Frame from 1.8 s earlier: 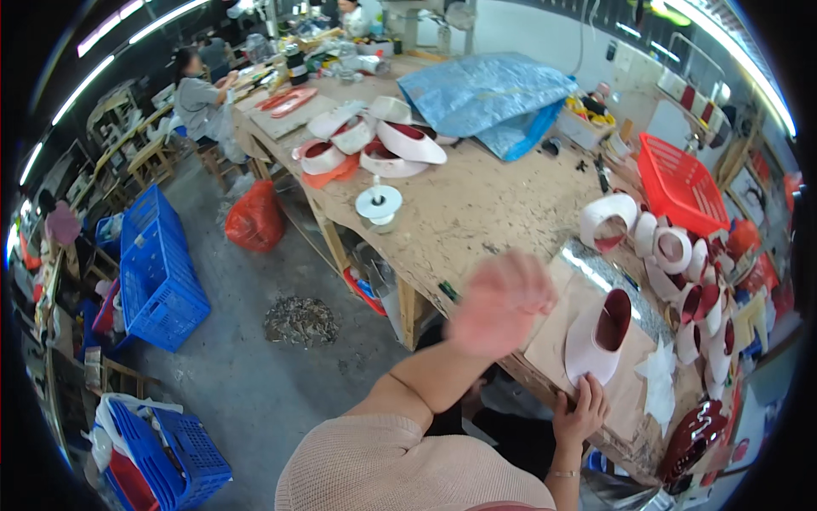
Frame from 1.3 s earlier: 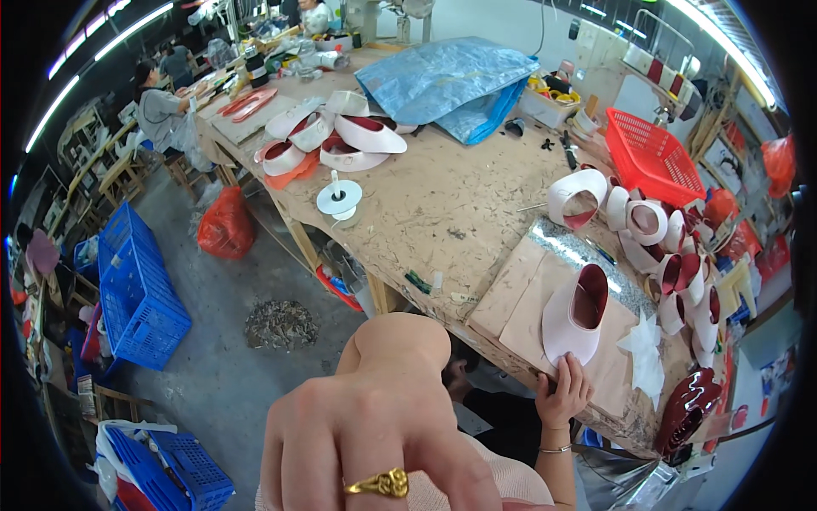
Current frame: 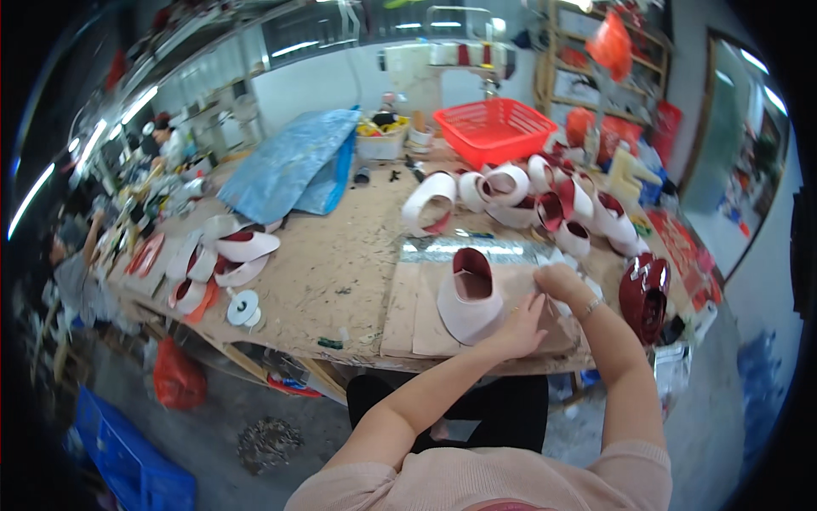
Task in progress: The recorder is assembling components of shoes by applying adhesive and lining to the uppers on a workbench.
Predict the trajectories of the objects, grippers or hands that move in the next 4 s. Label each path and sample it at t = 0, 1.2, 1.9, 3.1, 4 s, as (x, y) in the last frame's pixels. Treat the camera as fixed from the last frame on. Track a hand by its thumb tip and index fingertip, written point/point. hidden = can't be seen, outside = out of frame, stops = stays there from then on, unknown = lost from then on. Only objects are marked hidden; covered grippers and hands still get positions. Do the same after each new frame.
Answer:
white toe lining piece: hidden (551, 263) (602, 272) (473, 329) (473, 323)
left hand: (541, 331)/(538, 295) (552, 278)/(543, 264) (570, 296)/(564, 268) (459, 328)/(452, 304) (390, 333)/(337, 298)
right hand: (542, 281)/(543, 282) (561, 273)/(560, 269) (627, 275)/(628, 268) (491, 325)/(500, 311) (487, 340)/(488, 319)

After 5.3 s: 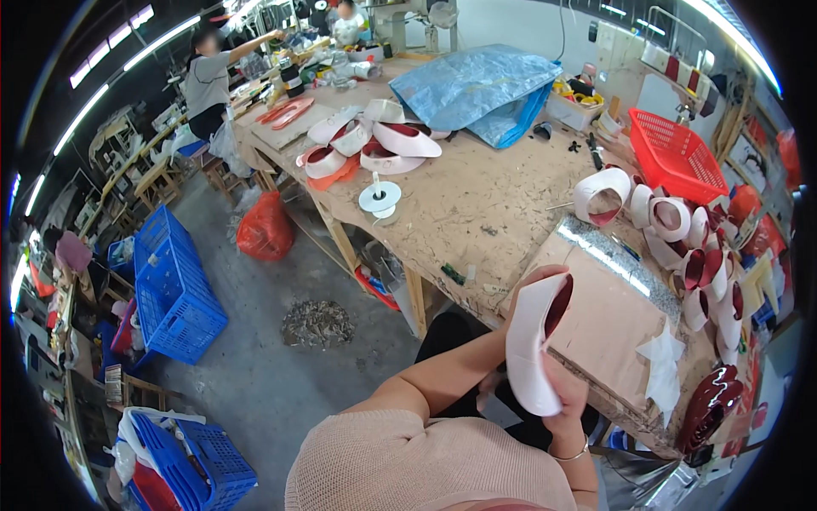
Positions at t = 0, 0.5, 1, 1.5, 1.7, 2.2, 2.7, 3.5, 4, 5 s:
burgundy shoe upper with white backing: (539, 335) (546, 343) (532, 349) (527, 342) (565, 359) (569, 355) (544, 344) (567, 336) (563, 315) (573, 303)
left hand: (563, 289)/(564, 268) (557, 307)/(564, 293) (524, 357)/(556, 337) (554, 358)/(554, 354) (555, 373)/(568, 352) (553, 349)/(571, 357) (560, 392)/(551, 381) (554, 405)/(555, 376) (546, 358)/(556, 334) (546, 281)/(566, 273)
right hand: (538, 382)/(541, 359) (567, 380)/(553, 356) (611, 336)/(611, 329) (564, 349)/(568, 341) (608, 337)/(611, 331) (614, 389)/(615, 377) (579, 359)/(573, 358) (602, 354)/(591, 344) (604, 317)/(585, 317) (583, 346)/(590, 328)

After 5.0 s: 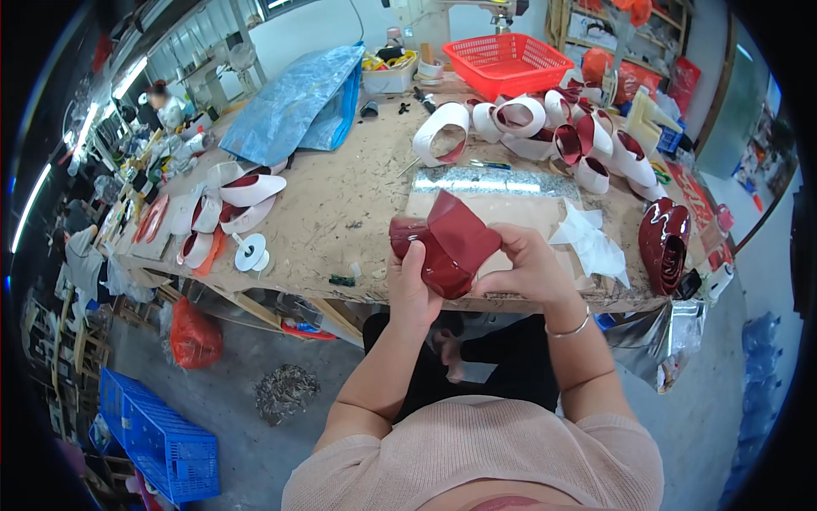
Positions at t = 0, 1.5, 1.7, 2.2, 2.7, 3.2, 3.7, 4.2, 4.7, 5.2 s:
burgundy shoe upper with white backing: (447, 243) (491, 212) (487, 211) (487, 207) (495, 214) (499, 211) (481, 215) (471, 219) (474, 213) (462, 220)
left hand: (405, 240)/(424, 221) (482, 253)/(466, 251) (474, 253)/(465, 251) (479, 252)/(469, 246) (483, 254)/(473, 242) (459, 251)/(472, 241) (457, 257)/(462, 243) (444, 251)/(447, 244) (437, 244)/(447, 236) (433, 249)/(434, 243)
right hand: (472, 273)/(470, 254) (499, 251)/(505, 241) (498, 253)/(504, 243) (499, 250)/(503, 243) (494, 270)/(493, 256) (480, 274)/(487, 253) (471, 274)/(475, 255) (470, 274)/(474, 254) (460, 271)/(463, 252) (453, 273)/(459, 253)

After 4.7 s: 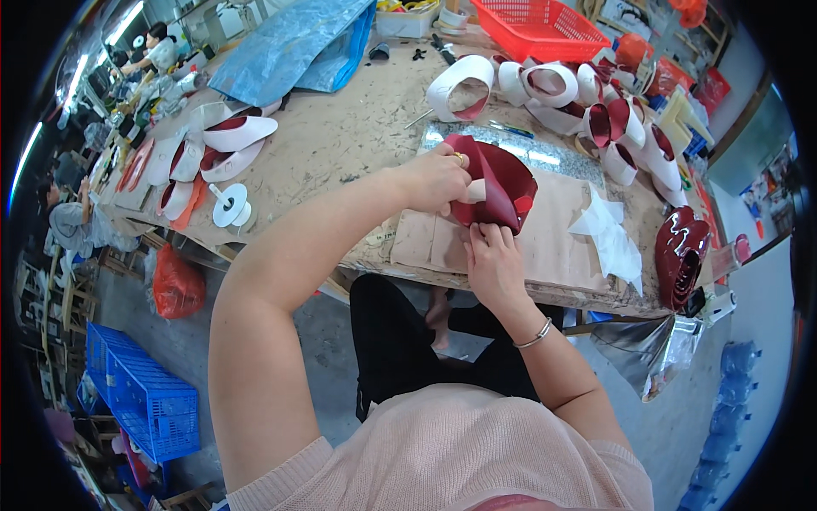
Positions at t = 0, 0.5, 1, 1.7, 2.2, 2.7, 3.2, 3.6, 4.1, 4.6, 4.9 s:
burgundy shoe upper with white backing: (493, 183) (478, 188) (475, 181) (461, 191) (460, 181) (449, 152) (467, 173) (460, 180) (466, 185) (474, 188) (476, 190)
left hand: (445, 211)/(458, 203) (440, 217)/(441, 209) (424, 210)/(427, 202) (465, 234)/(462, 224) (496, 257)/(492, 224) (444, 228)/(446, 225) (439, 247)/(443, 231) (464, 283)/(447, 232) (475, 289)/(461, 234) (476, 287)/(469, 231) (485, 293)/(477, 233)
right hand: (468, 247)/(474, 226) (460, 248)/(470, 226) (442, 243)/(456, 218) (431, 254)/(438, 226) (509, 175)/(504, 175) (478, 208)/(469, 188) (459, 230)/(467, 214) (466, 223)/(470, 216) (487, 225)/(487, 212) (480, 219)/(488, 212) (481, 218)/(487, 212)

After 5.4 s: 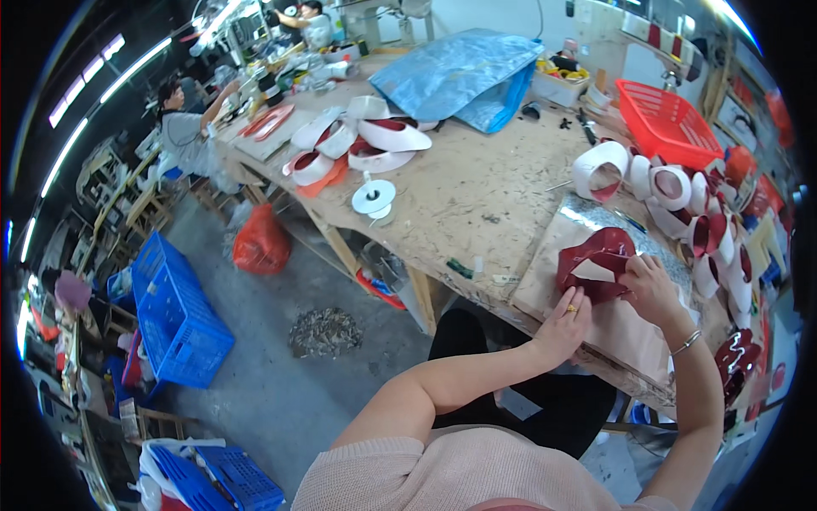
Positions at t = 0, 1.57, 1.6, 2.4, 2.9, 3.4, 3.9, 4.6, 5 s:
burgundy shoe upper with white backing: (596, 266) (614, 281) (614, 280) (618, 295) (648, 313) (645, 330) (587, 285) (598, 273) (579, 279)
left hand: (576, 337)/(585, 303) (558, 353)/(574, 311) (553, 345)/(567, 306) (606, 349)/(604, 330) (608, 354)/(613, 341) (608, 356)/(618, 347) (546, 303)/(549, 286) (539, 281)/(537, 275) (563, 275)/(588, 263)
right hand: (627, 298)/(625, 285) (578, 317)/(589, 294) (573, 317)/(589, 290) (651, 304)/(628, 295) (668, 342)/(654, 325) (642, 348)/(627, 342) (547, 327)/(563, 327) (621, 271)/(628, 268) (599, 277)/(607, 256)

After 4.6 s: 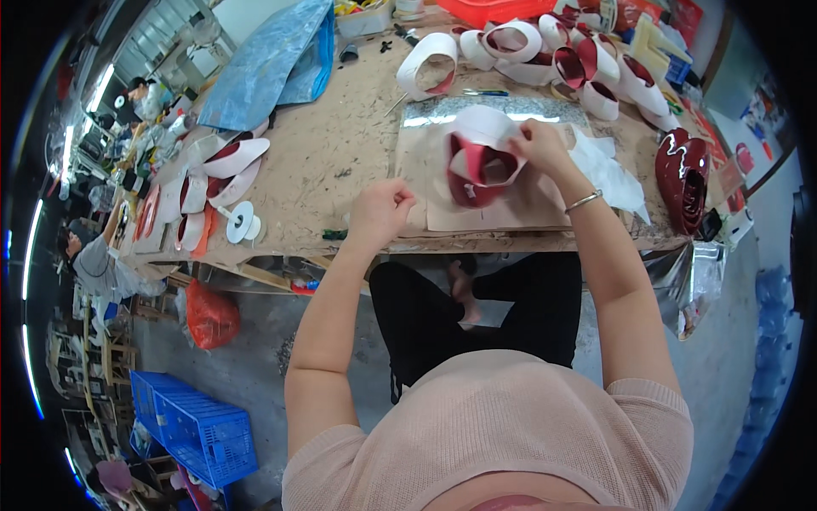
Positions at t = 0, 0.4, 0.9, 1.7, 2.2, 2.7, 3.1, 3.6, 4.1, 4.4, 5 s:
burgundy shoe upper with white backing: (484, 156) (460, 173) (471, 196) (477, 208) (485, 221) (481, 232) (481, 228) (486, 228) (482, 219) (497, 209) (497, 223)
left hand: (417, 199)/(412, 194) (441, 179)/(461, 153) (447, 176)/(446, 172) (473, 245)/(462, 219) (454, 241)/(455, 222) (439, 222)/(442, 211) (449, 201)/(447, 193) (476, 261)/(459, 224) (489, 269)/(467, 218) (498, 232)/(484, 216) (481, 240)/(483, 213)
right hand: (505, 142)/(513, 135) (479, 160)/(477, 137) (497, 187)/(507, 173) (480, 192)/(462, 175) (466, 195)/(467, 185) (467, 212)/(458, 199) (475, 221)/(464, 218) (466, 207)/(464, 204) (497, 215)/(498, 185) (505, 185)/(499, 174) (488, 190)/(491, 181)

